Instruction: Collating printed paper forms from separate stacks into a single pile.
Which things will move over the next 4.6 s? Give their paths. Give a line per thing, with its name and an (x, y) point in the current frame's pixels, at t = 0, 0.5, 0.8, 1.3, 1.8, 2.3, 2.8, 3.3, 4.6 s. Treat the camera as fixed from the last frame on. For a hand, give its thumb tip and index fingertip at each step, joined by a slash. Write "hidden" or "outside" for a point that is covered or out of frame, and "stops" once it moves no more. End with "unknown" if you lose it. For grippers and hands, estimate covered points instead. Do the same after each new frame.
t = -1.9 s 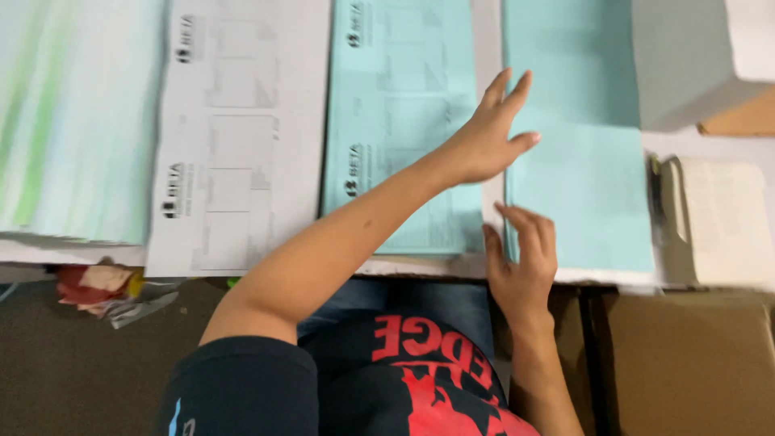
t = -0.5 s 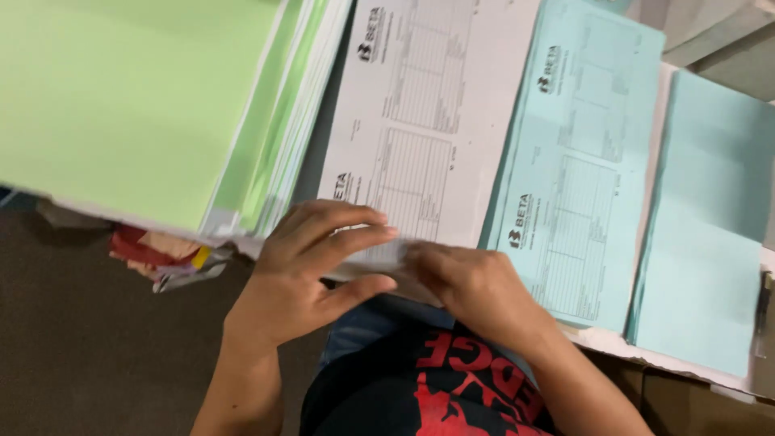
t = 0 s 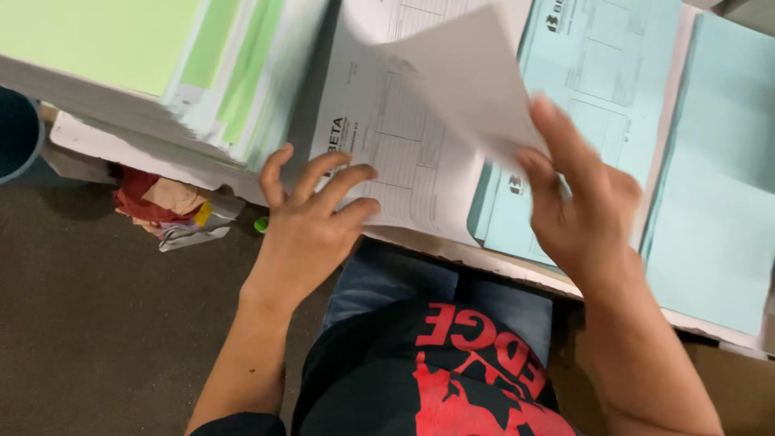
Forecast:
bunch of white and blue forms: (454, 73) (573, 97) (558, 93) (695, 37) (448, 51) (568, 66) (575, 73) (645, 51) (558, 93)
left hand: (361, 218)/(368, 215) (369, 207)/(379, 196) (368, 215)/(373, 198) (369, 211)/(369, 203) (382, 199)/(370, 144) (377, 194)/(370, 188) (375, 195)/(373, 187) (378, 196)/(373, 189) (371, 182)/(369, 176)
right hand: (525, 150)/(530, 113) (571, 252)/(576, 252) (567, 255)/(569, 241) (705, 198)/(718, 188) (423, 195)/(420, 183) (538, 250)/(562, 243) (554, 217)/(570, 209) (762, 118)/outside (556, 240)/(564, 229)

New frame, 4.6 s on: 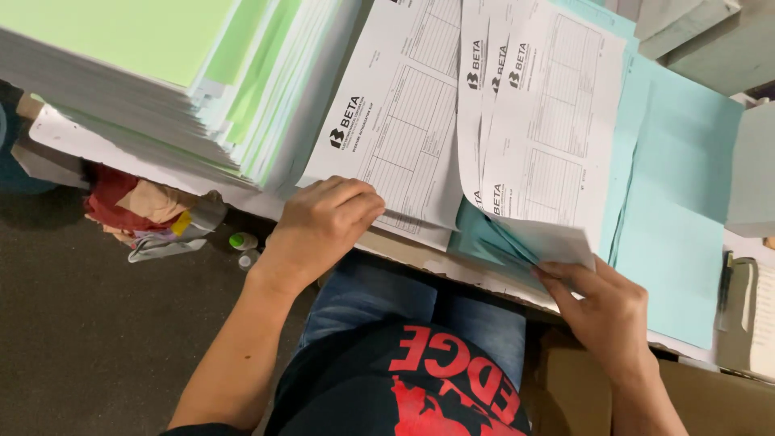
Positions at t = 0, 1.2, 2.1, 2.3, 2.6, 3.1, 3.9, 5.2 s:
bunch of white and blue forms: (547, 139) hidden (554, 145) (563, 149) (562, 153) (561, 151) (684, 72) (561, 152)
left hand: (377, 212)/(375, 206) (397, 218)/(385, 210) (376, 223)/(376, 212) (378, 218)/(374, 210) (378, 218)/(374, 211) (378, 221)/(375, 215) (389, 220)/(385, 212) (379, 215)/(377, 211)

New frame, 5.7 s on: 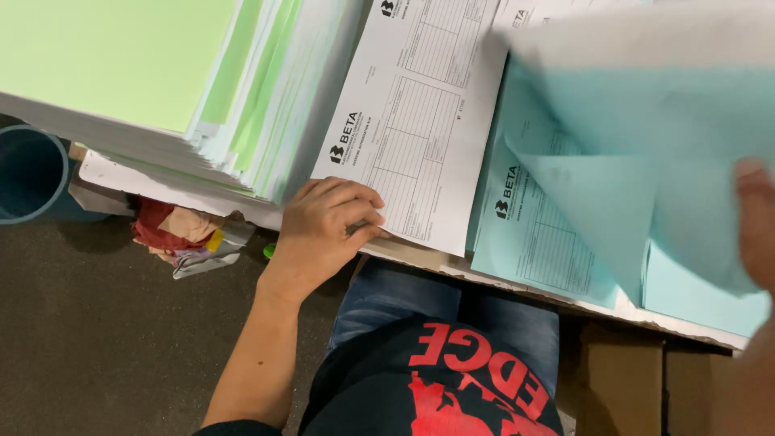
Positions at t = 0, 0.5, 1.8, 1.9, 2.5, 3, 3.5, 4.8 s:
bunch of white and blue forms: (642, 115) (446, 75) (538, 126) (538, 126) (552, 126) (494, 29) (506, 95) (630, 116)
left hand: (379, 228)/(373, 222) (383, 220)/(381, 214) (390, 219)/(387, 213) (390, 220)/(387, 214) (399, 228)/(382, 220) (394, 218)/(391, 214) (386, 227)/(380, 194) (394, 230)/(382, 223)
right hand: (686, 188)/(720, 153) (428, 238)/(423, 209) (564, 260)/(577, 262) (562, 259)/(574, 258) (629, 222)/(624, 221) (506, 196)/(516, 160) (593, 234)/(585, 224) (676, 194)/(696, 147)

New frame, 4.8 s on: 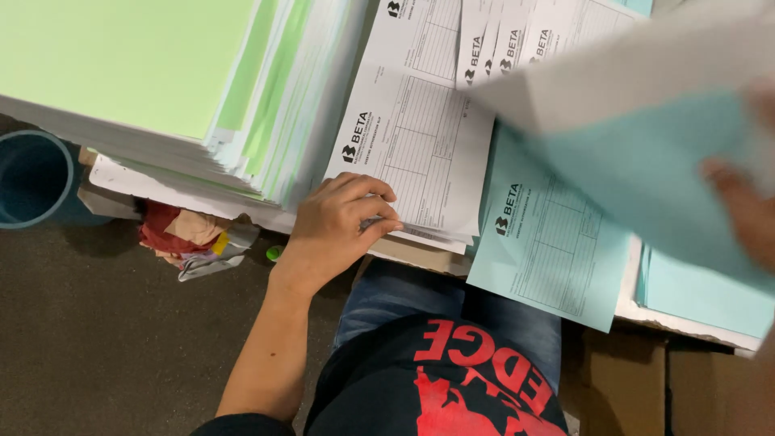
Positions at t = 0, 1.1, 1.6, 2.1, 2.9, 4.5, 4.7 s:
bunch of white and blue forms: (630, 109) (556, 134) (583, 148) (605, 60) (547, 109) (587, 80) (560, 135)
left hand: (396, 226)/(384, 219) (391, 228)/(392, 221) (398, 223)/(389, 218) (404, 233)/(390, 223) (406, 198)/(397, 177) (362, 42)/(346, 34) (369, 125)/(322, 71)
right hand: (676, 185)/(695, 139) (550, 305)/(562, 300) (625, 247)/(629, 220) (591, 151)/(592, 123) (545, 274)/(563, 278) unknown

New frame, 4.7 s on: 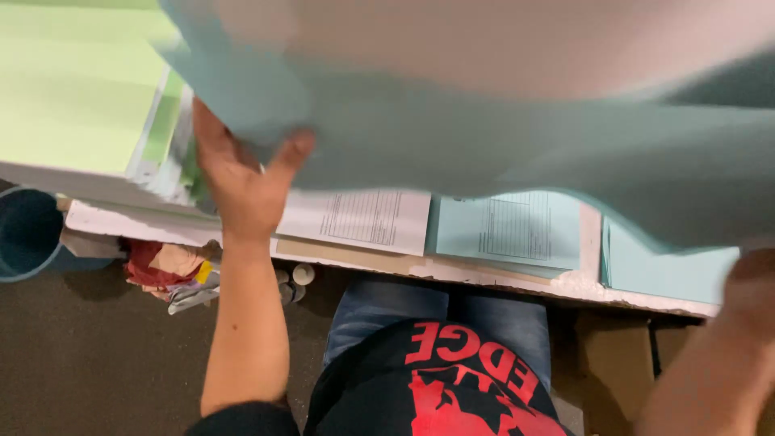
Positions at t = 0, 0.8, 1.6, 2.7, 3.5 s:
bunch of white and blue forms: (484, 109) (533, 116) (464, 196) (508, 143) (505, 108)
left hand: (309, 121)/(264, 80) (334, 162)/(307, 132) (339, 159)/(348, 85) (340, 170)/(284, 120) (343, 183)/(314, 155)

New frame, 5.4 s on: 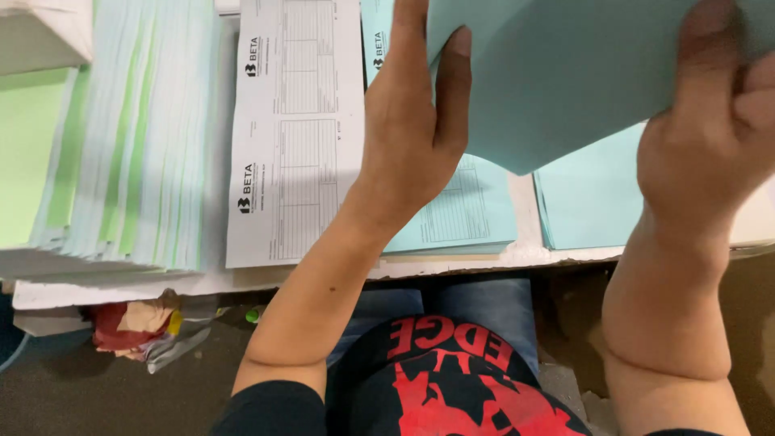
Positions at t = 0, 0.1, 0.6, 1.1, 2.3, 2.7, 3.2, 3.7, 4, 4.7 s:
bunch of white and blue forms: (569, 55) (567, 70) (622, 126) (604, 135) (614, 134) stops
white printed BETA form: (297, 119) (297, 119) (297, 119) (297, 119) (297, 119) (297, 119) (326, 131) (321, 145) (336, 142) (475, 130)
left hand: (458, 50)/(448, 0) (460, 80)/(440, 36) (560, 112)/(536, 59) (557, 151)/(538, 116) (573, 274)/(583, 212) (525, 359)/(541, 352) (488, 348)/(504, 327) (489, 349)/(501, 321) (475, 349)/(491, 326) (346, 280)/(348, 275)
right hand: (705, 52)/outside (636, 84)/(743, 30) (683, 128)/(748, 82) (572, 219)/(586, 200) (527, 258)/(534, 247) (451, 215)/(445, 186) (367, 276)/(351, 256) (350, 264)/(357, 254) (396, 200)/(403, 193) (512, 267)/(506, 262)

